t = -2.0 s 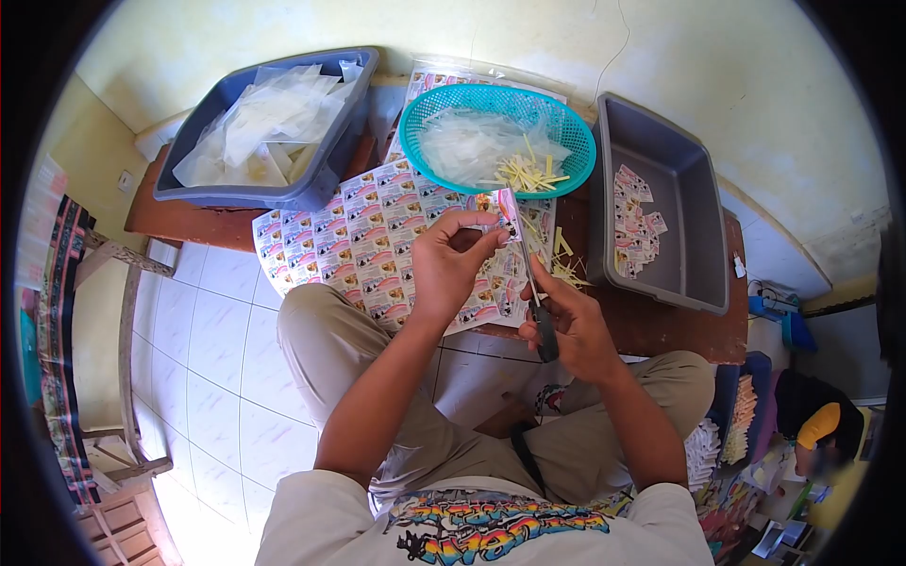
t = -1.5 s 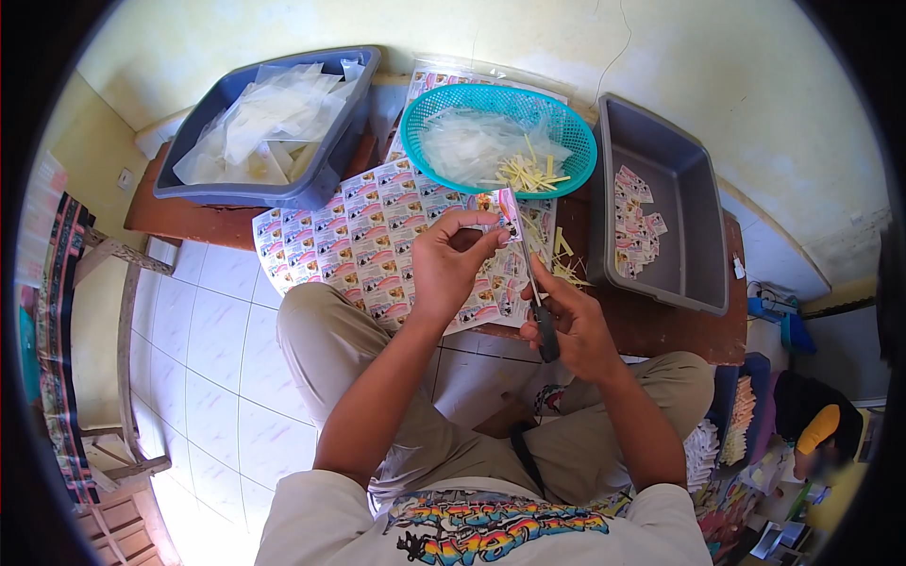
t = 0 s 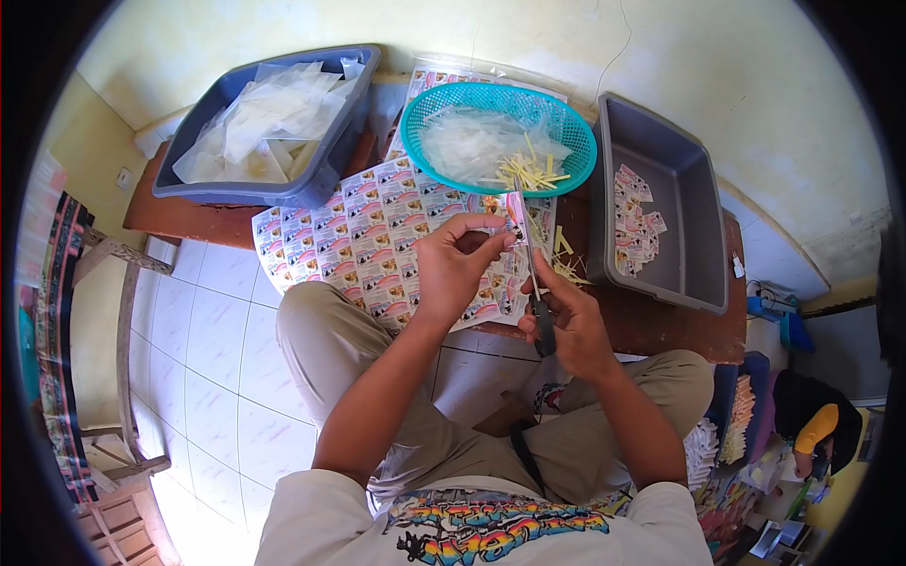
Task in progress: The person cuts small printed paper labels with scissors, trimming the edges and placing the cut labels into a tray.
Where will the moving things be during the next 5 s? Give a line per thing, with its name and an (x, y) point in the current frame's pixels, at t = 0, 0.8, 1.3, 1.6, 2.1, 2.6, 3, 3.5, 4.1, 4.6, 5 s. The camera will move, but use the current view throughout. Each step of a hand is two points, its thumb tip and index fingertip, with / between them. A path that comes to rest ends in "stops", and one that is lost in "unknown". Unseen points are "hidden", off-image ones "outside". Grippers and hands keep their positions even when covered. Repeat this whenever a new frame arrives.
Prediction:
small stack of printed labels: (505, 218) (507, 220) (510, 223) (511, 224) (511, 225) (508, 222) (517, 219) (515, 218) (552, 229) (622, 233) (656, 226)
left hand: (507, 238)/(500, 224) (507, 239)/(501, 225) (511, 242)/(505, 227) (509, 242)/(503, 227) (509, 244)/(504, 230) (505, 237)/(500, 225) (505, 233)/(506, 221) (510, 237)/(506, 220) (537, 253)/(538, 226) (605, 257)/(617, 201) (640, 247)/(655, 205)
right hand: (516, 327)/(532, 252) (517, 325)/(532, 251) (516, 323)/(533, 249) (516, 324)/(533, 250) (520, 319)/(536, 248) (529, 329)/(532, 263) (540, 316)/(530, 264) (540, 310)/(527, 266) (572, 251)/(570, 232) (643, 237)/(631, 221) (671, 232)/(664, 212)

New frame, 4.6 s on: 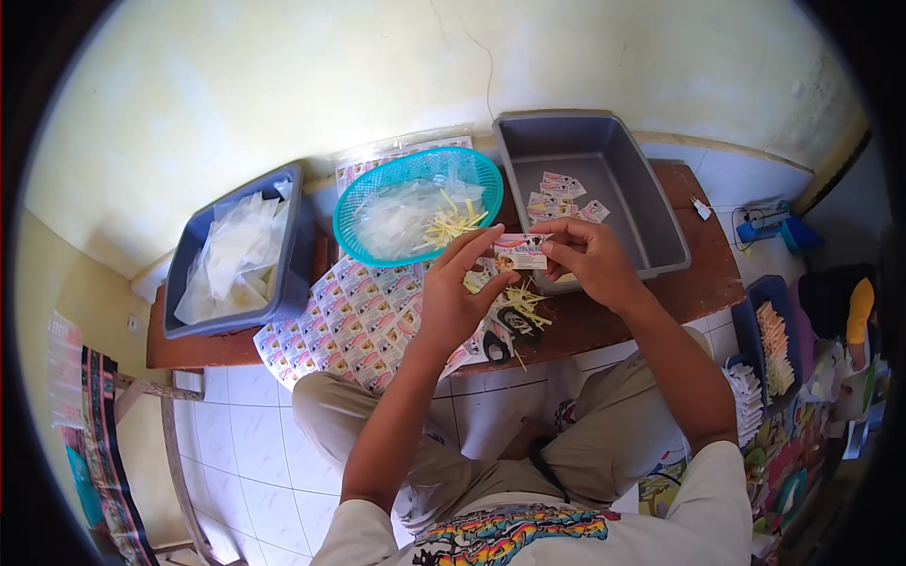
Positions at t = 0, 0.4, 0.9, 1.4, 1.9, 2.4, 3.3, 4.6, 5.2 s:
small stack of printed labels: (521, 252) (564, 226) (581, 227) (581, 227) (581, 227) hidden hidden hidden hidden
wide stack of printed labels: hidden hidden hidden hidden hidden hidden (410, 323) (427, 313) (436, 317)
left hand: (514, 279)/(501, 228) (556, 252)/(553, 208) (573, 239)/(574, 204) (575, 244)/(577, 211) (575, 236)/(572, 210) (514, 264)/(510, 240) (414, 349)/(389, 312) (411, 327)/(407, 310) (418, 331)/(413, 317)
right hand: (545, 245)/(532, 235) (583, 223)/(571, 208) (595, 221)/(588, 204) (595, 226)/(593, 206) (596, 221)/(594, 200) (536, 242)/(529, 216) (424, 330)/(419, 303) (452, 297)/(451, 282) (495, 339)/(492, 303)

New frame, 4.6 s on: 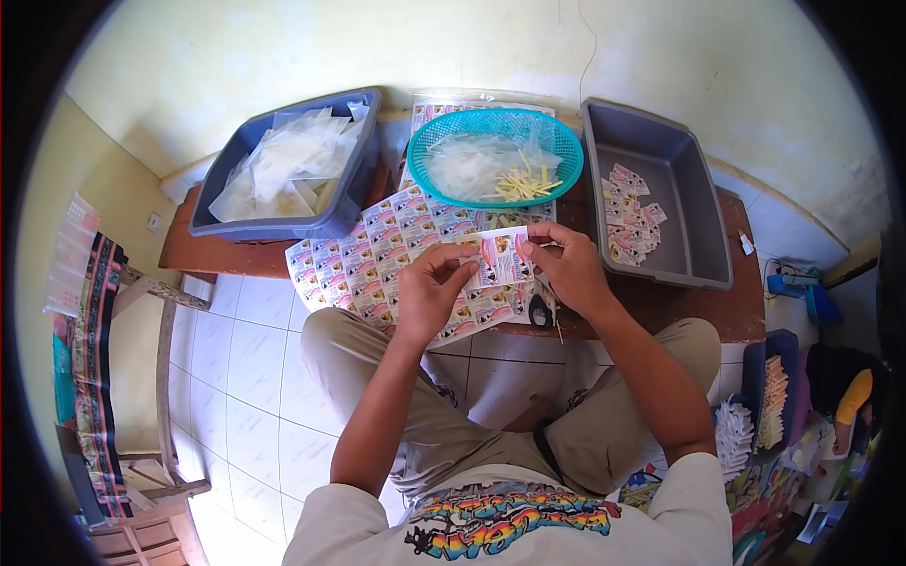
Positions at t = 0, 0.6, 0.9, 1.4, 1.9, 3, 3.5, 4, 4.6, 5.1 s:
wide stack of printed labels: (493, 258) (502, 263) (495, 266) (494, 250) (465, 227) (503, 243) stops
left hand: (474, 266)/(474, 249) (481, 272)/(477, 257) (479, 276)/(474, 262) (477, 262)/(473, 249) (455, 245)/(446, 230) (494, 263)/(485, 244) stops
right hand: (523, 248)/(522, 234) (547, 302)/(551, 267) (543, 313)/(542, 273) (553, 317)/(544, 269) (544, 350)/(541, 282) (528, 339)/(525, 272) stops

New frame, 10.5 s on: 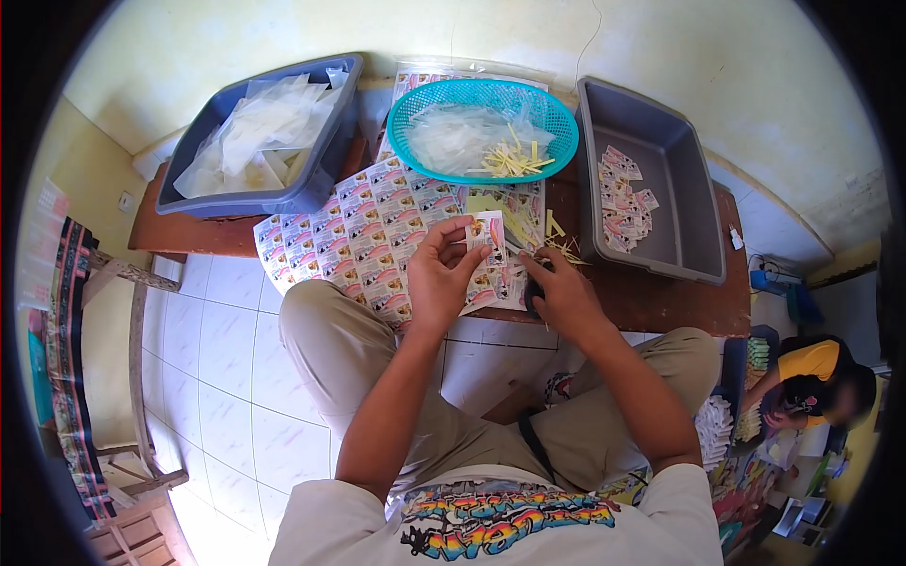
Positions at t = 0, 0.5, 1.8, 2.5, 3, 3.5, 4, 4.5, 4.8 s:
wide stack of printed labels: (486, 238) (485, 241) (495, 239) (491, 237) (494, 236) (482, 230) (482, 219) stops
left hand: (487, 248)/(470, 220) (485, 251)/(475, 225) (496, 258)/(491, 242) (492, 254)/(486, 238) (494, 254)/(489, 237) (483, 247)/(476, 233) (488, 241)/(477, 221) stops
right hand: (540, 299)/(523, 255) (535, 300)/(522, 257) (514, 249)/(517, 216) (534, 291)/(540, 250) (541, 298)/(530, 258) (539, 311)/(536, 255) (523, 324)/(522, 254) (523, 314)/(520, 250) (520, 314)/(518, 251)

